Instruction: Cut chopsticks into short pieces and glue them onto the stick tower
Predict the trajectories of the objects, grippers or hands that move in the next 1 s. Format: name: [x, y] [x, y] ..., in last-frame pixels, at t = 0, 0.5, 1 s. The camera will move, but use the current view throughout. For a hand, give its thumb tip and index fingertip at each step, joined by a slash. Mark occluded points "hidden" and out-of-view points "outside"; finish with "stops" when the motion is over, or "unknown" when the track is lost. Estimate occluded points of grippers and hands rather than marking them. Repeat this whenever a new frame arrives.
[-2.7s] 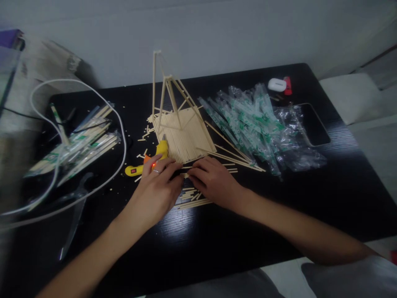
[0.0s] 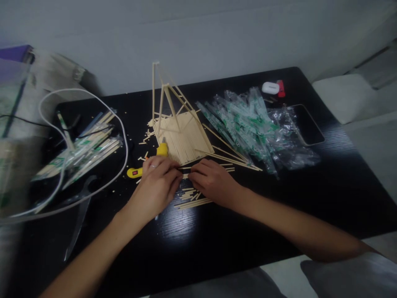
right hand: [191, 178]/[191, 180] [191, 177]/[190, 181] [191, 176]/[185, 174]

